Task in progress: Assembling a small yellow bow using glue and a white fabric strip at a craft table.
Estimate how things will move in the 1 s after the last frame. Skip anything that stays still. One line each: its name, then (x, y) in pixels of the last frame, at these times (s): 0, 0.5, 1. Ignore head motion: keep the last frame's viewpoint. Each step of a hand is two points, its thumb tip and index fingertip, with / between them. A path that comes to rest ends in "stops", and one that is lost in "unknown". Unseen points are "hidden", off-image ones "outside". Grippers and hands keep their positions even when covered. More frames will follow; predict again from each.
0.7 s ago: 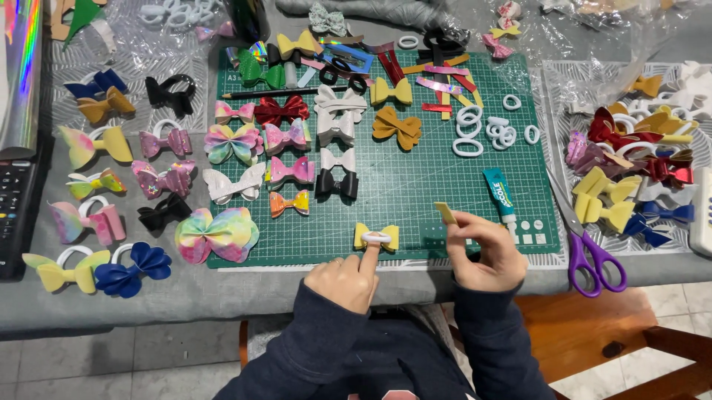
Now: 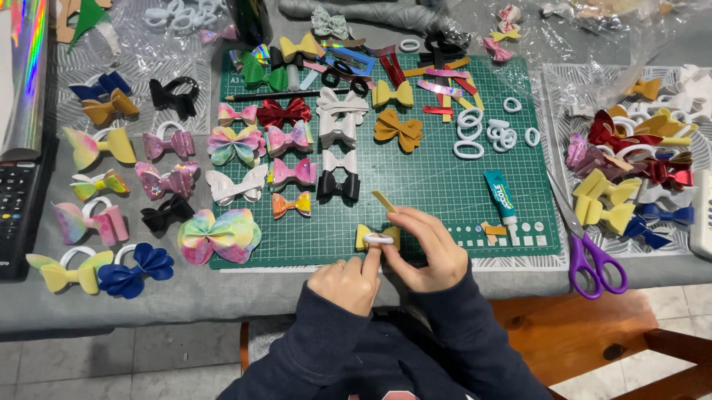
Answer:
left hand: (374, 276)/(373, 242) (372, 269)/(375, 237) (352, 265)/(355, 254)

